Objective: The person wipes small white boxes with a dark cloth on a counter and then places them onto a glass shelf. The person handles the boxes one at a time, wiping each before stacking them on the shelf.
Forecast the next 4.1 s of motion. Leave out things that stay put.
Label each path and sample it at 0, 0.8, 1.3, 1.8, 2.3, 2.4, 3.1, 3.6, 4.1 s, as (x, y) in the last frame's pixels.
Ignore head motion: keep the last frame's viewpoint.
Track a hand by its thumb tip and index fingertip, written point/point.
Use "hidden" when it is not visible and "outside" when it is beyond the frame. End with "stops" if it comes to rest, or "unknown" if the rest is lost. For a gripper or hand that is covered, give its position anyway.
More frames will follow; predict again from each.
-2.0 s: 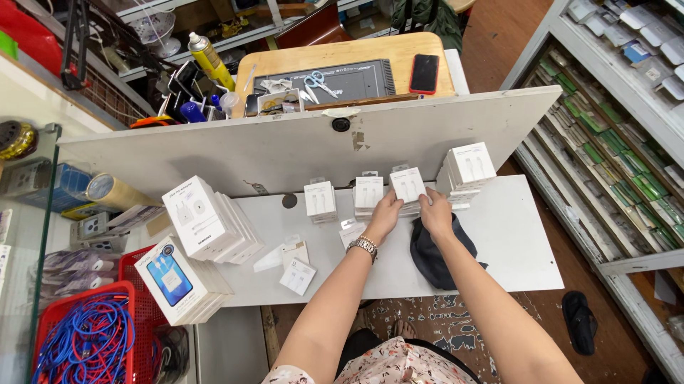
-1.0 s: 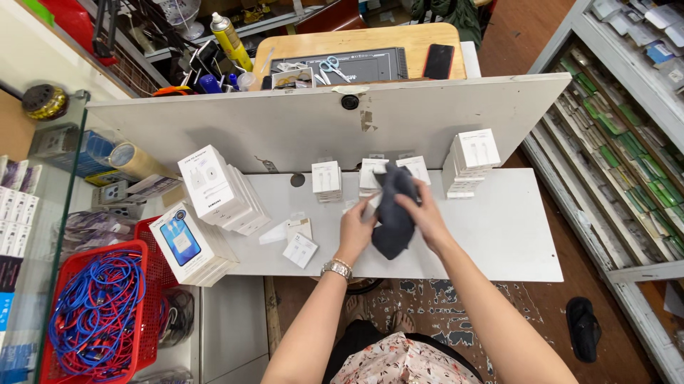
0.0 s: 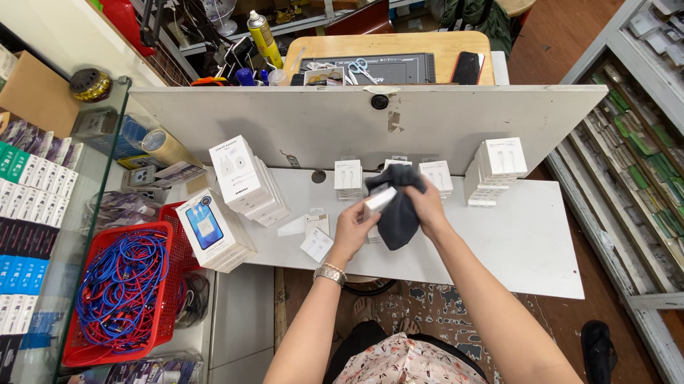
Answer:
dark cloth: (399, 208) (383, 210) (390, 205) (370, 195) (441, 227) (450, 232) (450, 220) (450, 220) (445, 227)
small white cable box: (378, 199) (360, 189) (368, 191) (368, 200) (367, 208) (367, 213) (378, 212) (378, 212) hidden
small white cable box: (435, 176) (435, 176) (435, 176) (435, 176) (435, 176) (435, 176) (435, 176) (436, 166) (403, 183)
left hand: (379, 216)/(377, 198) (358, 194)/(363, 187) (352, 193)/(362, 193) (347, 190)/(356, 189) (350, 200)/(356, 205) (355, 207)/(351, 212) (371, 201)/(363, 190) (427, 182)/(426, 173) (402, 190)/(395, 183)
right hand: (405, 186)/(405, 176) (383, 189)/(387, 174) (392, 173)/(395, 160) (373, 214)/(370, 186) (432, 221)/(429, 204) (428, 227)/(429, 209) (415, 204)/(416, 202) (447, 183)/(452, 177) (434, 251)/(439, 227)

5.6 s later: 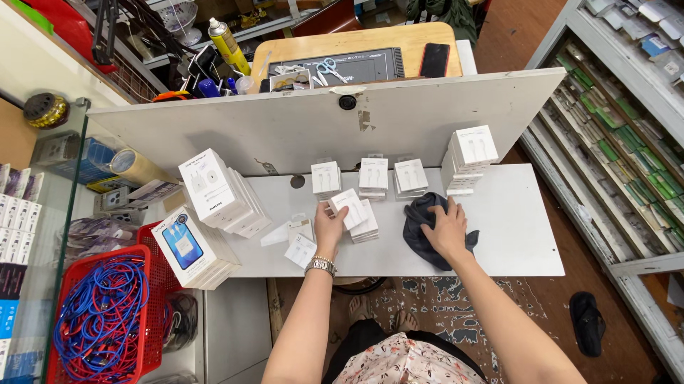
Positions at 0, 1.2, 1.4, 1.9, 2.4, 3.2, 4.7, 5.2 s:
small white cable box: (348, 208) (365, 214) (364, 215) (348, 219) (277, 283) outside outside outside
stack of small white boxes: (364, 226) (367, 222) (365, 222) (350, 224) (283, 288) outside outside outside
left hand: (347, 208)/(335, 202) (350, 210)/(362, 215) (349, 212)/(360, 215) (334, 221)/(348, 223) (265, 288)/(279, 275) outside outside outside
right hand: (422, 226)/(430, 207) (373, 210)/(378, 220) (373, 212)/(377, 223) (358, 216)/(364, 223) (286, 274)/(298, 276) outside outside outside

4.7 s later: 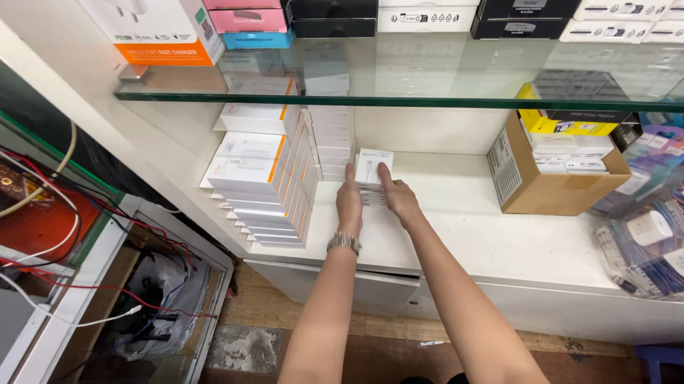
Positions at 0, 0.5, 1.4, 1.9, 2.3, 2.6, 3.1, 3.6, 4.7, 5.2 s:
small white cable box: (373, 166) (372, 147) (360, 135) (374, 155) hidden hidden hidden hidden hidden hidden
stack of small white boxes: (372, 178) (370, 157) (360, 147) (388, 183) (388, 183) (388, 183) (388, 183) hidden hidden hidden
left hand: (349, 166)/(364, 181) (358, 168)/(351, 170) (346, 165)/(356, 155) (391, 218)/(392, 210) (506, 261)/(510, 251) (628, 266)/(630, 256) outside outside outside outside
right hand: (382, 167)/(391, 187) (379, 156)/(383, 163) (379, 145)/(368, 153) (428, 197)/(420, 201) (547, 261)/(526, 255) outside/(658, 267) outside outside outside outside

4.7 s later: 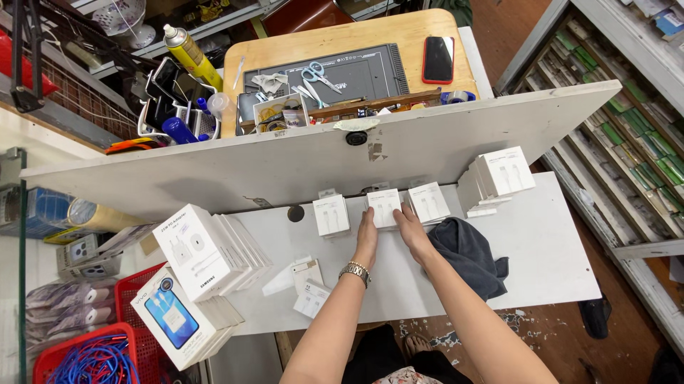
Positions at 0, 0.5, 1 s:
stack of small white boxes with hang tabs: (384, 208) (389, 212) (370, 226)
left hand: (371, 209)/(369, 210) (375, 214)/(378, 214) (356, 239)/(361, 230)
right hand: (396, 210)/(402, 204) (400, 214)/(402, 209) (382, 225)/(381, 225)

